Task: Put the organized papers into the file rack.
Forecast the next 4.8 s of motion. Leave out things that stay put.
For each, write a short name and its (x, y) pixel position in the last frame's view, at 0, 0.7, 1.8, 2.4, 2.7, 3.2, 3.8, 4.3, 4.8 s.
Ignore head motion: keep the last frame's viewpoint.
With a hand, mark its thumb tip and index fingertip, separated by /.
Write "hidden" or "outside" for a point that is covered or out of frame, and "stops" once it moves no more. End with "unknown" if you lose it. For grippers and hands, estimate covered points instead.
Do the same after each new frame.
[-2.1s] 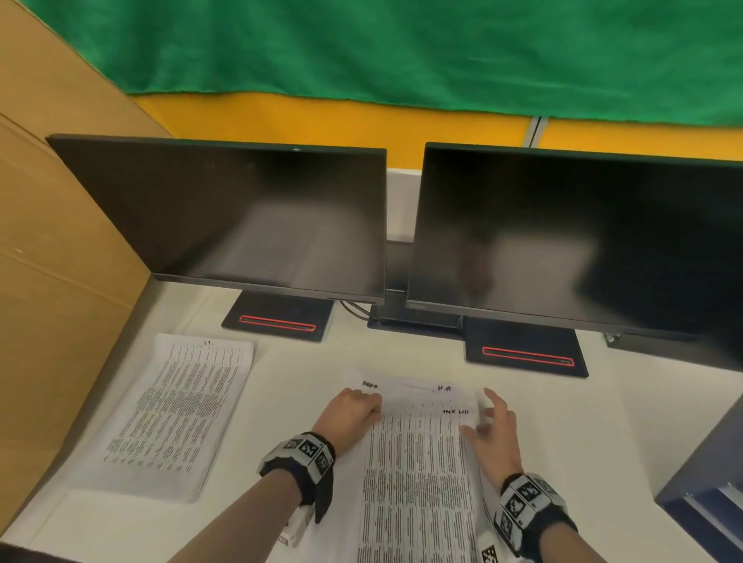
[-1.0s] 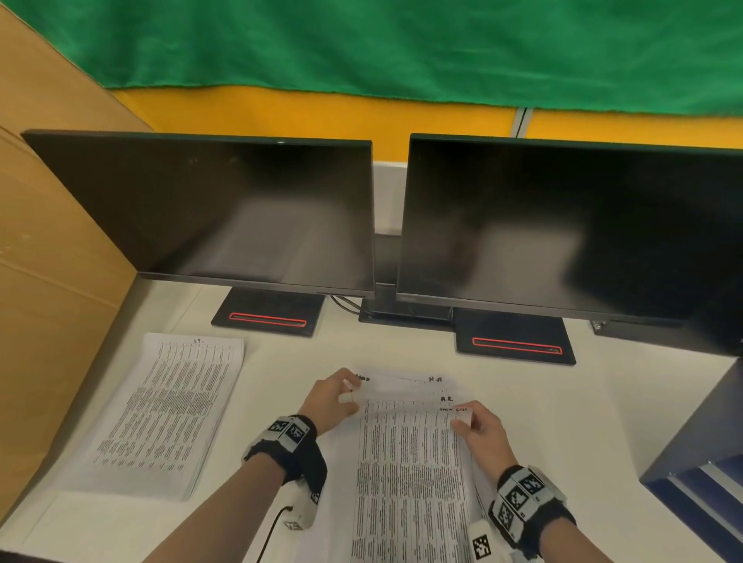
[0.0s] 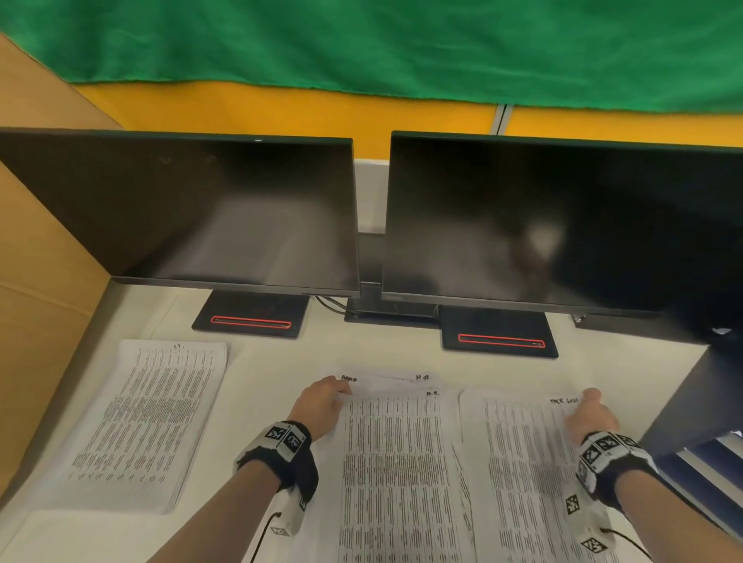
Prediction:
stack of printed papers marked H.R. and Admin: (392, 470) (394, 471) (374, 473) (369, 473) (364, 473) (361, 468) (373, 473) (370, 480) (371, 479)
printed sheet marked Task List: (528, 474) (552, 467) (552, 467) (552, 467) (552, 467) (552, 467) hidden hidden hidden
printed sheet marked Task List: hidden hidden hidden hidden (406, 389) (463, 435) (549, 467) stops
left hand: (336, 397)/(348, 396) (347, 417)/(345, 419) (332, 409)/(334, 387) (322, 413)/(326, 412) (319, 408)/(323, 405) (323, 402)/(325, 401) (335, 404)/(340, 401) (323, 423)/(329, 421) (327, 420)/(334, 416)
right hand: (582, 418)/(590, 402) (406, 438)/(412, 424) (442, 398)/(433, 391) (439, 399)/(436, 401) (441, 388)/(448, 405) (504, 389)/(501, 383) (492, 389)/(481, 367) (430, 392)/(422, 383) (428, 415)/(427, 411)

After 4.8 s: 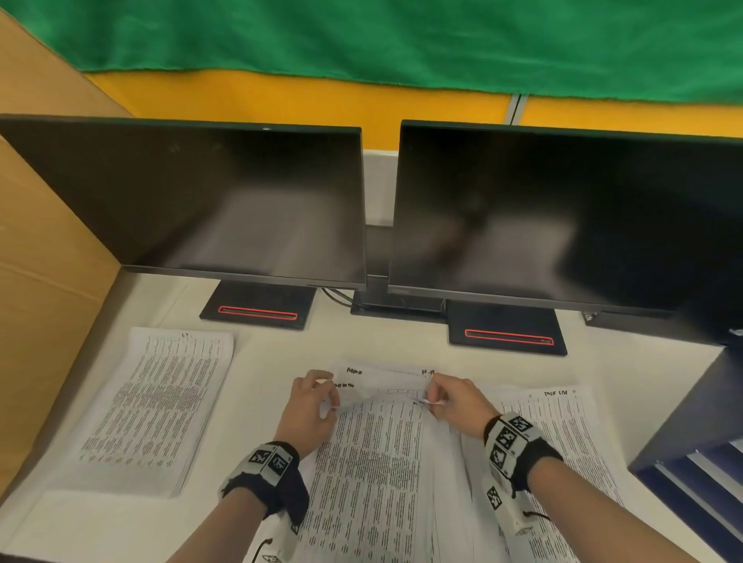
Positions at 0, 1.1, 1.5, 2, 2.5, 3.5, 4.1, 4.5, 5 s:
printed sheet marked Task List: hidden hidden hidden hidden hidden (399, 406) (455, 420) (543, 463) (556, 460)
left hand: (331, 412)/(338, 408) (323, 411)/(333, 405) (323, 410)/(340, 402) (325, 410)/(342, 407) (329, 411)/(354, 396) (338, 419)/(349, 415) (329, 403)/(333, 401) (334, 399)/(336, 397) (335, 412)/(344, 411)
right hand: (432, 409)/(432, 405) (441, 384)/(436, 386) (437, 391)/(433, 395) (435, 402)/(436, 407) (440, 380)/(426, 389) (433, 404)/(433, 396) (494, 389)/(491, 387) (599, 415)/(616, 411) (444, 394)/(434, 386)

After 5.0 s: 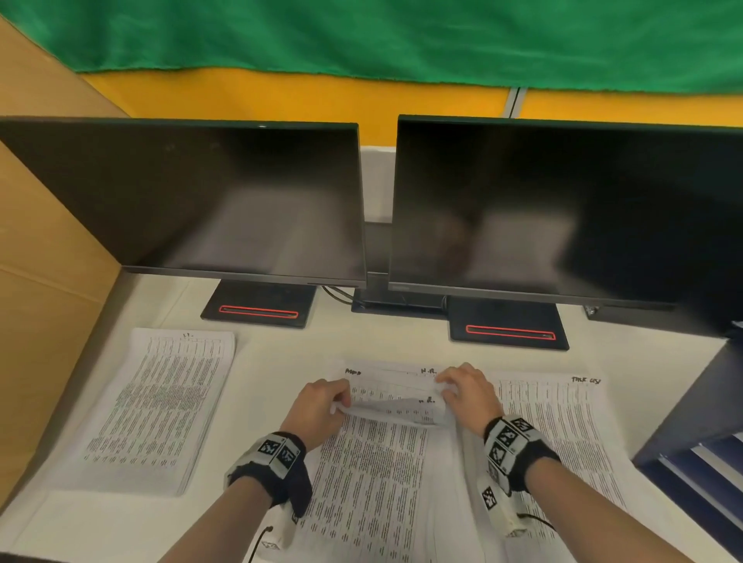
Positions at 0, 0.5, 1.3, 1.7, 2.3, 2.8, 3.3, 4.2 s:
printed sheet marked Task List: hidden hidden (408, 392) (407, 394) (406, 396) (405, 399) (411, 401) (548, 454)
left hand: (337, 410)/(346, 408) (340, 413)/(347, 411) (341, 408)/(348, 402) (340, 410)/(359, 372) (340, 418)/(353, 410) (336, 415)/(352, 409) (338, 414)/(342, 403) (337, 417)/(343, 413)
right hand: (446, 390)/(435, 382) (454, 388)/(445, 394) (442, 405)/(442, 412) (440, 407)/(438, 412) (441, 396)/(436, 383) (446, 399)/(439, 397) (438, 395)/(444, 409) (516, 376)/(513, 346)

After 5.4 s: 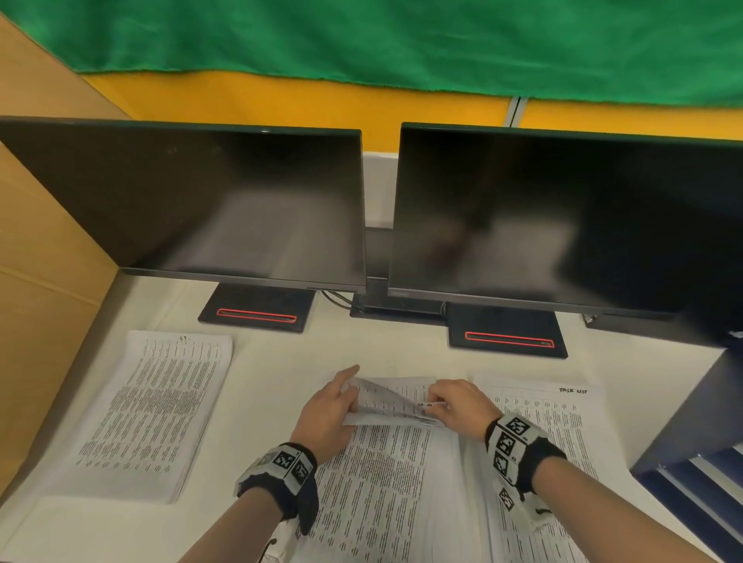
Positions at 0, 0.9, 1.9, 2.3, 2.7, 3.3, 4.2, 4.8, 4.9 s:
stack of printed papers marked H.R. and Admin: (381, 476) (382, 483) (377, 476) (370, 475) (371, 478) (373, 478) (377, 465) (372, 447) (372, 448)
printed sheet marked Task List: hidden hidden (411, 386) (478, 433) (531, 443) (541, 448) stops
left hand: (353, 426)/(351, 416) (349, 429)/(353, 422) (349, 397)/(359, 398) (345, 396)/(355, 398) (339, 407)/(352, 407) (339, 416)/(350, 409) (354, 383)/(341, 380) (324, 389)/(315, 384) (320, 389)/(315, 388)
right hand: (429, 404)/(434, 411) (426, 398)/(436, 403) (446, 414)/(452, 416) (531, 399)/(524, 396) (580, 398)/(611, 374) (418, 406)/(426, 411) (427, 416)/(432, 405) (428, 409)/(438, 385) (431, 410)/(442, 379)

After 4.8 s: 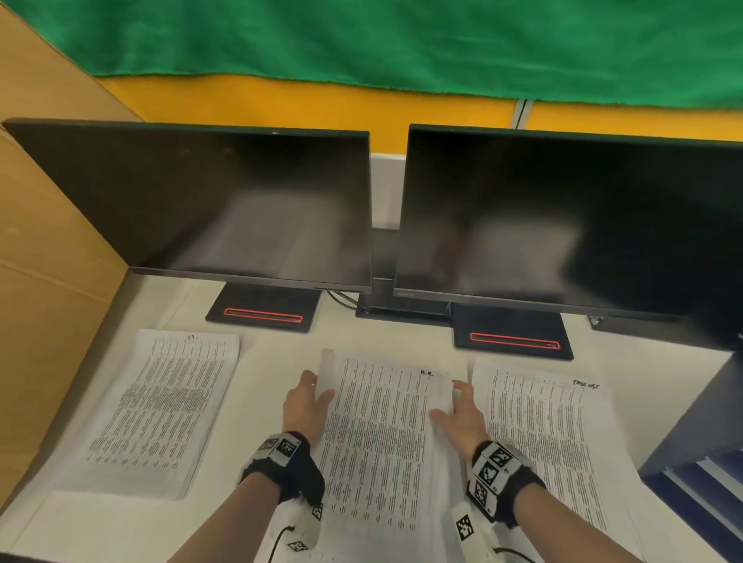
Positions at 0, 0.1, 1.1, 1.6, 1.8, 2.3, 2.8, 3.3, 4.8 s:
stack of printed papers marked H.R. and Admin: (377, 447) (377, 448) (398, 476) (402, 475) (400, 475) (398, 475) (399, 476) (397, 475) (380, 481)
left hand: (330, 389)/(321, 383) (326, 388)/(321, 387) (325, 368)/(342, 359) (351, 379)/(352, 380) (345, 379)/(344, 382) (347, 376)/(356, 376) (353, 390)/(363, 377) (361, 382)/(356, 386) (348, 376)/(352, 384)
right hand: (433, 410)/(443, 385) (436, 410)/(448, 380) (432, 419)/(428, 420) (434, 411)/(434, 406) (433, 421)/(437, 421) (432, 422)/(431, 418) (427, 419)/(428, 418) (428, 411)/(426, 411) (424, 429)/(420, 425)

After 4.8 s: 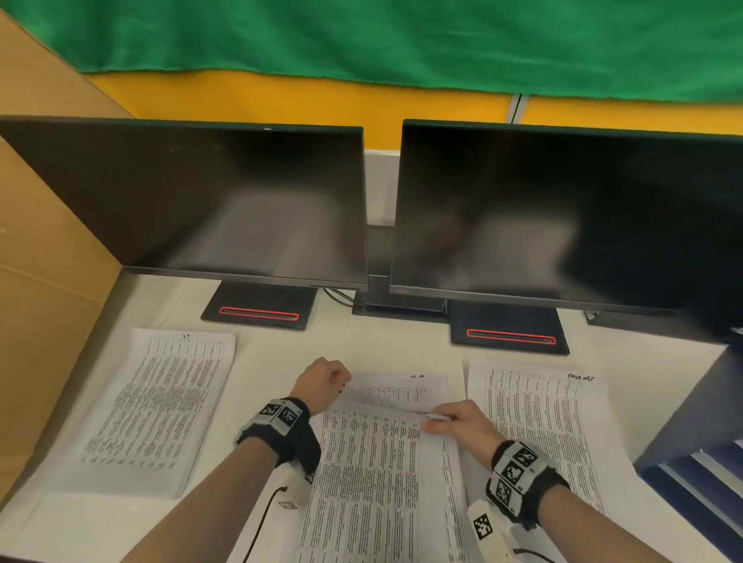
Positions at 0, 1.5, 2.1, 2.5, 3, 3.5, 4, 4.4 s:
stack of printed papers marked H.R. and Admin: (377, 478) (370, 484) (368, 483) (368, 529) (383, 485) stops
printed sheet marked H.R.: hidden (379, 393) (345, 338) (336, 382) (378, 473) (372, 481) (374, 481) (378, 480)
left hand: (345, 373)/(348, 381) (321, 380)/(330, 383) (299, 282)/(302, 284) (252, 284)/(257, 291) (326, 386)/(329, 391) (328, 374)/(340, 377) (334, 381)/(336, 382) (339, 400)/(340, 403)
right hand: (421, 426)/(417, 422) (424, 425)/(422, 420) (423, 409)/(421, 400) (430, 401)/(419, 398) (425, 390)/(414, 395) (429, 426)/(418, 422) (424, 420)/(418, 414) (433, 419)/(432, 414)

